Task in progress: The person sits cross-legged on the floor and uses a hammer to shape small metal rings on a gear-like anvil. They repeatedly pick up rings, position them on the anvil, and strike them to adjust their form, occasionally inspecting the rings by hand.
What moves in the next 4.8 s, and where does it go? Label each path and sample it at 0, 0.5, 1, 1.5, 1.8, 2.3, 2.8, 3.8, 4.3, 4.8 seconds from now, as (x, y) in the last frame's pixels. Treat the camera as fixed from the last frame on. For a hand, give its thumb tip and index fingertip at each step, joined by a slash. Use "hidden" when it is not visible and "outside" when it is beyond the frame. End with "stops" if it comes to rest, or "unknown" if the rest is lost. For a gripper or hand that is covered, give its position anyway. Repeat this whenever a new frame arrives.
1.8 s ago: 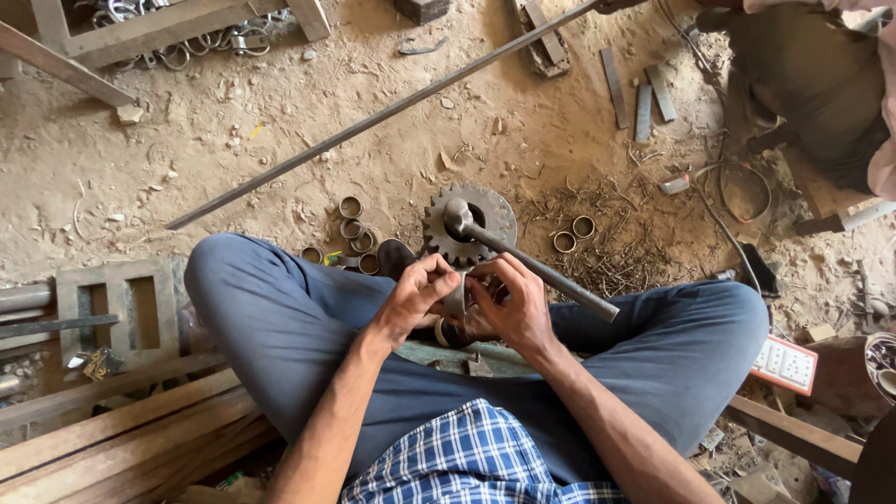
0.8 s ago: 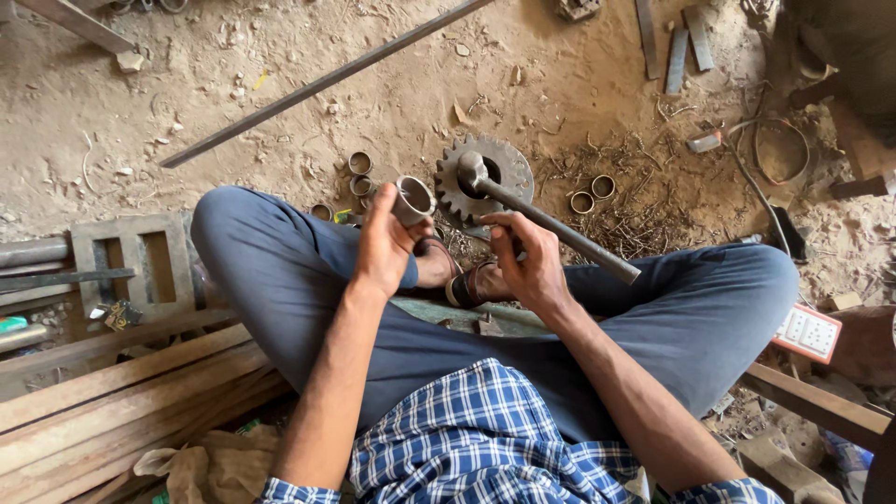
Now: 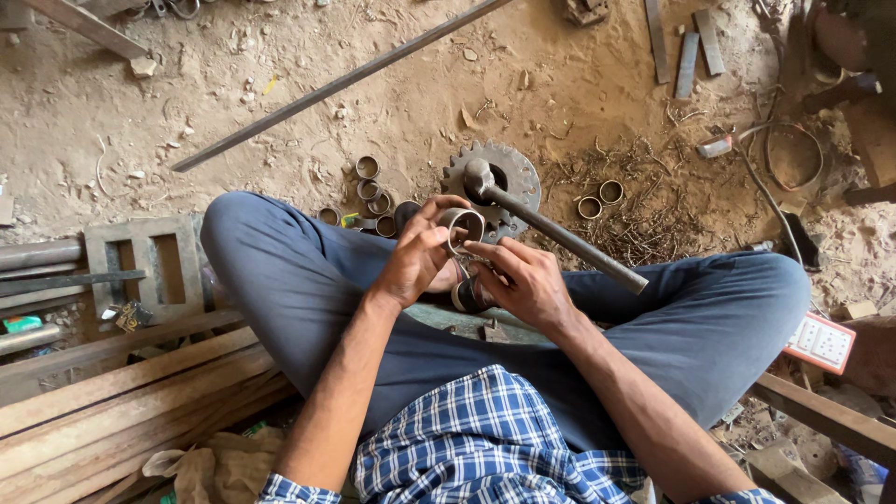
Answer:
small metal ring: (463, 228) (468, 231) (458, 228) (464, 228) (474, 250) (471, 268) (466, 254) (450, 235) (460, 243) (466, 247)
left hand: (445, 234)/(463, 205) (464, 244)/(469, 208) (474, 247)/(445, 187) (477, 252)/(462, 205) (485, 276)/(483, 225) (477, 295)/(477, 241) (475, 279)/(471, 230) (441, 250)/(453, 209) (455, 261)/(469, 216) (466, 269)/(475, 224)
right hand: (478, 269)/(470, 246) (477, 266)/(481, 254) (491, 249)/(487, 215) (496, 240)/(490, 218) (491, 242)/(497, 226) (483, 251)/(487, 241) (483, 242)/(480, 240) (492, 240)/(486, 217) (469, 275)/(476, 262) (472, 284)/(486, 273)

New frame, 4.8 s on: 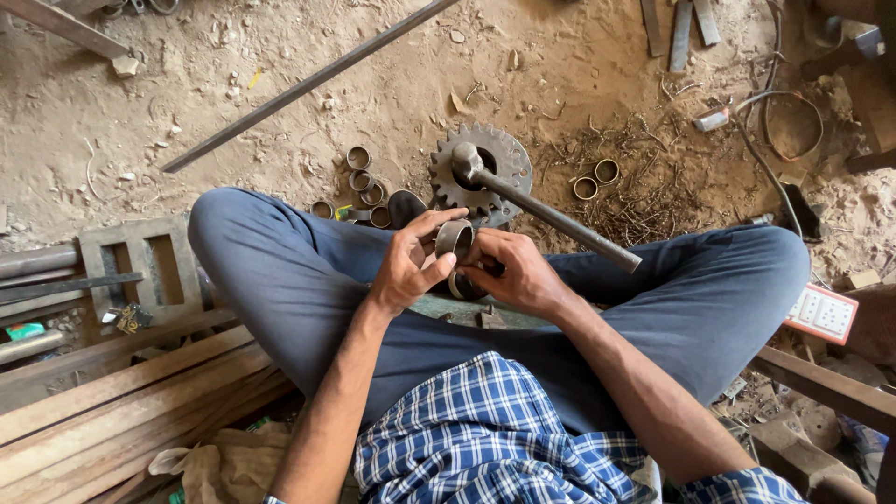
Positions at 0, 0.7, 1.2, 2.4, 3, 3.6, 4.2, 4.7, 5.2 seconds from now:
small metal ring: (455, 239) (451, 239) (448, 237) (427, 278) (401, 264) (420, 234) (452, 262) (451, 259) (409, 228)
left hand: (454, 261)/(463, 215) (455, 259)/(460, 211) (453, 255)/(458, 223) (418, 286)/(431, 263) (413, 279)/(415, 248) (395, 221)/(419, 221) (453, 268)/(456, 248) (452, 262)/(454, 246) (404, 217)/(412, 207)
right hand: (463, 276)/(476, 264) (467, 270)/(463, 255) (466, 269)/(463, 254) (451, 303)/(453, 295) (459, 298)/(456, 289) (477, 249)/(470, 232) (465, 254)/(467, 245) (466, 252)/(464, 241) (438, 328)/(437, 320)

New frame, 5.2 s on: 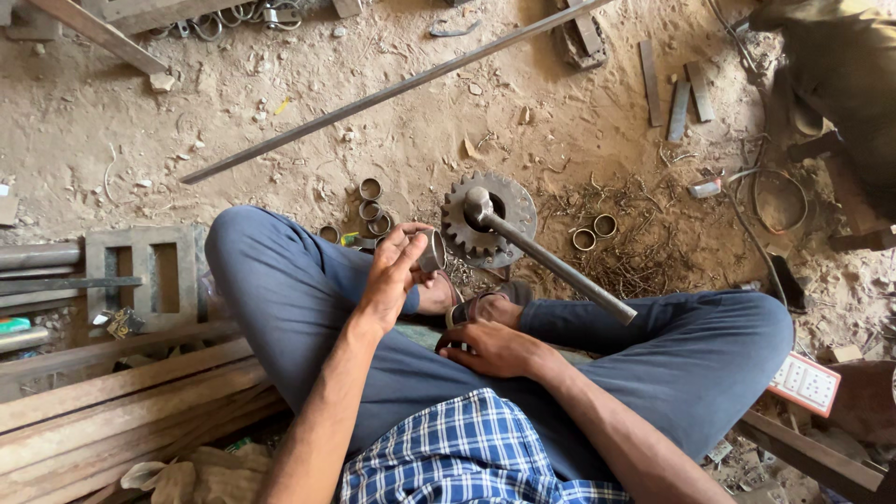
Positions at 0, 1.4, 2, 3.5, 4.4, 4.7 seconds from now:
small metal ring: (427, 251) (455, 241) (459, 243) (455, 248) stops
flat metal file: hidden (526, 261) (528, 261) (505, 268) (499, 256) (495, 262)
left hand: (423, 240)/(431, 231) (472, 260)/(449, 222) (482, 258)/(456, 217) (473, 264)/(451, 231) stops
right hand: (444, 351)/(442, 343) (518, 263)/(550, 244) (529, 262)/(548, 246) (497, 276)/(516, 265) (497, 265)/(506, 249) (490, 269)/(494, 251)

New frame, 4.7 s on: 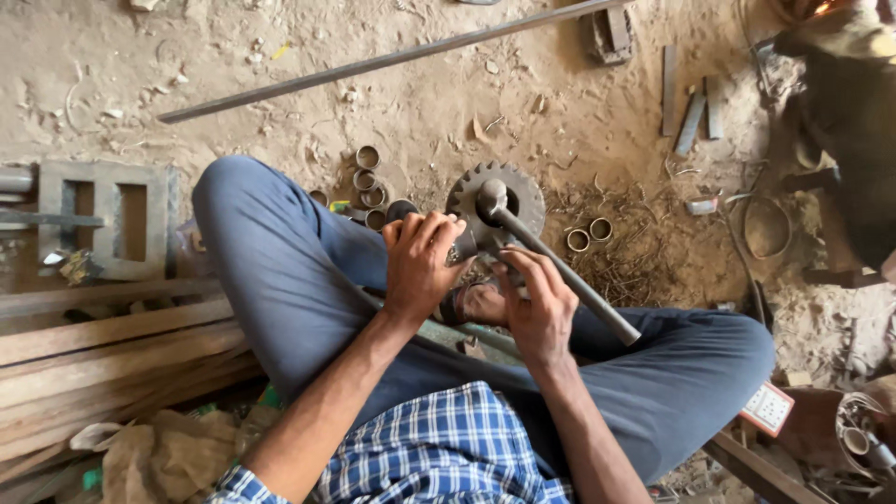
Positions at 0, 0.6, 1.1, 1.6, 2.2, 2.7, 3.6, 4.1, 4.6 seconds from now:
flat metal file: (507, 262) (501, 257) (502, 257) (515, 255) (520, 259) (501, 255) (494, 247) (510, 246) (509, 243)
right hand: (500, 267)/(509, 250) (501, 269)/(509, 255) (499, 267)/(509, 251) (508, 261)/(518, 245) (524, 264)/(530, 256) (506, 266)/(508, 253) (506, 258)/(505, 249) (516, 252)/(519, 243) (520, 249)/(519, 239)

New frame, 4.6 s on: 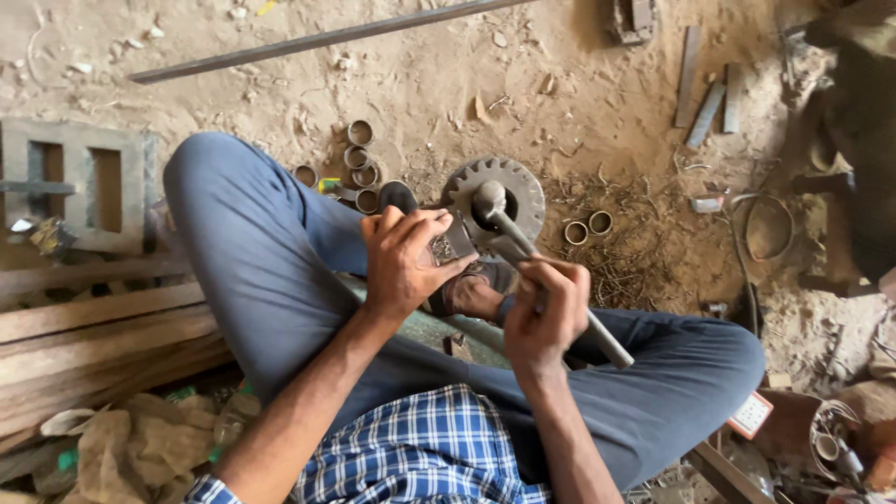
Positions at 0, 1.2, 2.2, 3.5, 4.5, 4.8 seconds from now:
flat metal file: (515, 259) (524, 260) (510, 249) (500, 241) (500, 240) (513, 233)
left hand: (474, 256)/(450, 219) (477, 265)/(458, 217) (475, 257)/(473, 216) (469, 250)/(456, 211) stops
right hand: (526, 266)/(526, 257) (539, 267)/(544, 256) (518, 266)/(521, 257) (514, 260)/(517, 253) (513, 245)/(513, 239) (524, 246)/(527, 239)

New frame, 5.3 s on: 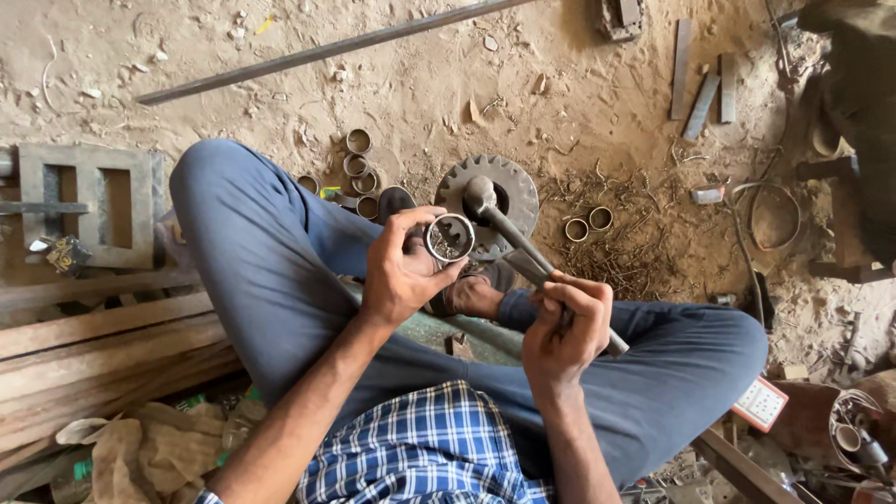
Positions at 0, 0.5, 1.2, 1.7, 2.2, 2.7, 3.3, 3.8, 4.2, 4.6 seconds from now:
small metal ring: (449, 237) (452, 242) (457, 234) (461, 230) (457, 229) (455, 244) (460, 236) stops
flat metal file: (535, 274) (494, 265) (488, 250) (491, 242) (486, 253) (527, 297) (504, 258) (496, 254) (525, 257) (515, 262)
left hand: (463, 259)/(432, 215) (462, 262)/(456, 216) (469, 256)/(454, 203) (462, 246)/(465, 206) (460, 248)/(466, 205) (470, 262)/(458, 210) (466, 253)/(469, 213) (468, 258)/(477, 214) (467, 253)/(469, 213) (467, 255)/(470, 212)
right hand: (556, 288)/(557, 285) (512, 269)/(515, 264) (488, 260)/(500, 261) (485, 277)/(490, 238) (488, 290)/(489, 242) (519, 300)/(530, 285) (500, 268)/(511, 255) (490, 283)/(497, 249) (522, 281)/(535, 248) (515, 286)/(521, 249)

